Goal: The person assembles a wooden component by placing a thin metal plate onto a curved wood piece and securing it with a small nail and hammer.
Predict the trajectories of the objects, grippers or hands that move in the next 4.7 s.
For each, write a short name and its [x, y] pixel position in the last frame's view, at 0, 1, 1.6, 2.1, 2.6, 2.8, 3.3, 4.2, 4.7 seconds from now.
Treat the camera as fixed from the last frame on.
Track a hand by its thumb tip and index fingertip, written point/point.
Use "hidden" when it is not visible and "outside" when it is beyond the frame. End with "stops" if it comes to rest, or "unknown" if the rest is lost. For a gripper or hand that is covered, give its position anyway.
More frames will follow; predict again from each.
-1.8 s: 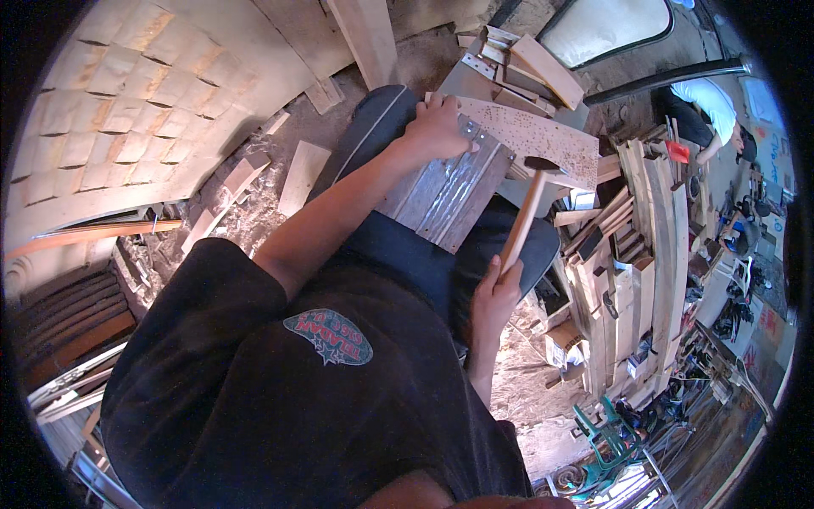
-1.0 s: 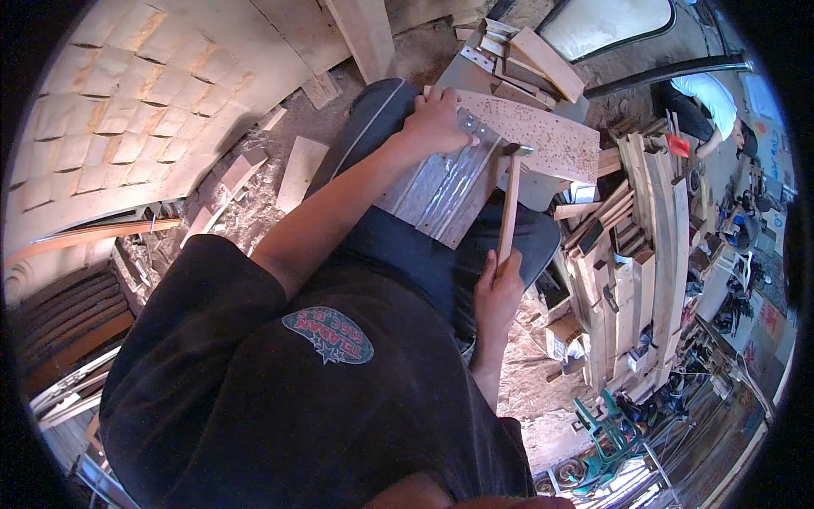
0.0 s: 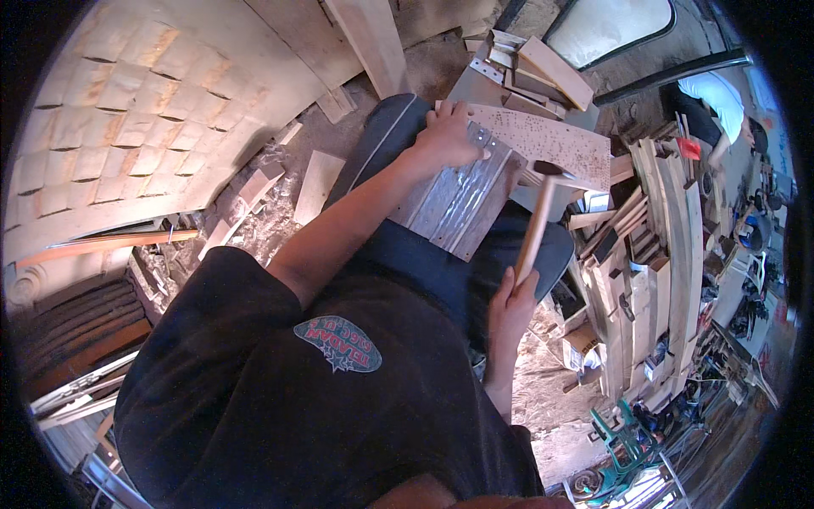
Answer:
wooden-handled hammer: [537, 227] [530, 216] [519, 213] [522, 215] [528, 215] [535, 219] [540, 218] [528, 215] [510, 209]
left hand: [482, 155]/[465, 109] [480, 154]/[464, 111] [481, 155]/[463, 114] [482, 155]/[462, 113] [480, 154]/[462, 113] [481, 156]/[463, 114] [480, 156]/[463, 113] [462, 149]/[441, 99] [438, 208]/[422, 141]
right hand: [509, 266]/[517, 269] [509, 258]/[515, 265] [504, 262]/[512, 269] [505, 260]/[513, 267] [510, 258]/[518, 265] [509, 260]/[515, 270] [512, 261]/[519, 270] [496, 225]/[502, 239] [478, 219]/[488, 225]

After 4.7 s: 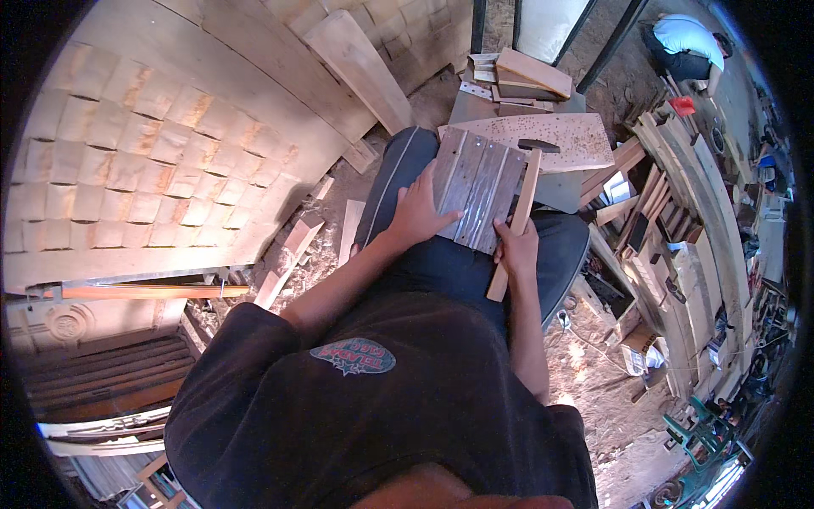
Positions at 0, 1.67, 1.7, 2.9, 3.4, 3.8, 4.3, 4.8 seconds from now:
wooden-handled hammer: [524, 204] [571, 173] [571, 172] [556, 173] stops
dark striped wooden assembly: [476, 191] [466, 165] [467, 164] [439, 124] [281, 153] [216, 208] [232, 176] [244, 181]
left hand: [459, 217]/[432, 161] [445, 184]/[455, 174] [444, 182]/[455, 174] [383, 191]/[426, 176] [319, 157]/[333, 193] [290, 242]/[304, 243] [304, 219]/[308, 229] [319, 204]/[325, 241]
right hand: [497, 219]/[508, 224] [569, 171]/[554, 185] [567, 169]/[551, 184] [550, 171]/[536, 185] stops

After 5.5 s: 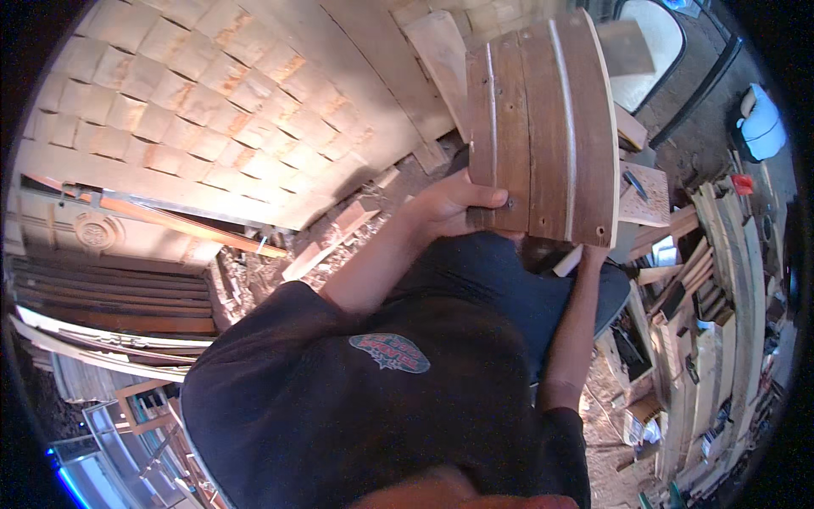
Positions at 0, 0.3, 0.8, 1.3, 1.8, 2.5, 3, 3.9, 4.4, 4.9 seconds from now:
wooden-handled hammer: [623, 204] [612, 214] [608, 218] [608, 218] [608, 205] [626, 212] [607, 206] [598, 211] stops
dark striped wooden assembly: [541, 134] [547, 166] [543, 190] [540, 189] [539, 187] [554, 200] [545, 203] [547, 199] [502, 158] [505, 159]
light rectangular wood block: [631, 129] [631, 129] [631, 129] [631, 129] [631, 129] [631, 129] [631, 129] [618, 118] [629, 116] [580, 195]
left hand: [498, 193]/[531, 176] [525, 201]/[533, 191] [523, 200]/[529, 210] [521, 194]/[527, 207] [515, 180]/[527, 187] [522, 191]/[533, 193] [526, 200]/[532, 201] [520, 193]/[532, 195] [478, 167]/[498, 171] [467, 167]/[489, 168]
right hand: [604, 216]/[594, 222] [605, 218]/[590, 227] [609, 219]/[592, 228] [604, 216]/[590, 220] [593, 212]/[586, 217] [604, 215]/[591, 227] [630, 190]/[636, 195] [642, 138]/[650, 150] [665, 154]/[664, 150] [616, 211]/[614, 199]

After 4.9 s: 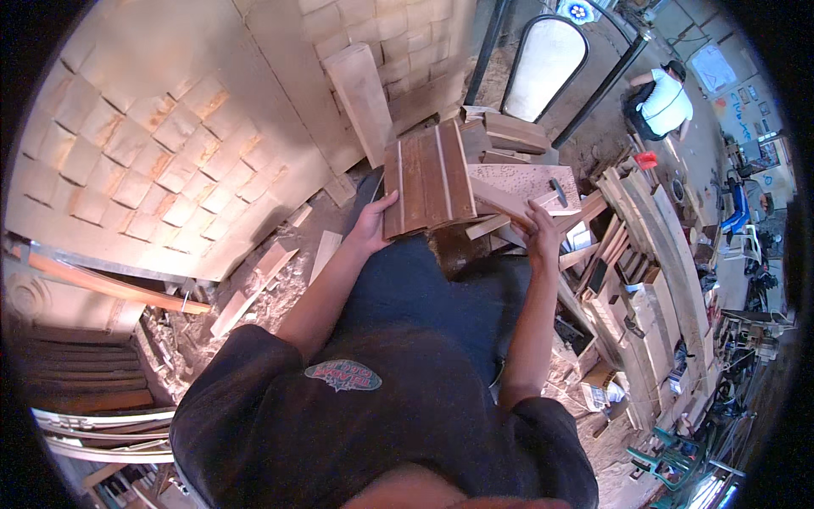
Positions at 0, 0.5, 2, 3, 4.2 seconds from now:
dark striped wooden assembly: [427, 179] [393, 163] [477, 169] [474, 165] [469, 167]
light rectangular wood block: [501, 201] [473, 198] [467, 215] stops
left hand: [393, 192]/[413, 190] [363, 173]/[373, 172] [464, 167]/[469, 171] stops
right hand: [534, 209]/[530, 199] [509, 192]/[500, 196] [521, 209]/[516, 199] [525, 210]/[521, 197] [522, 221]/[521, 225]

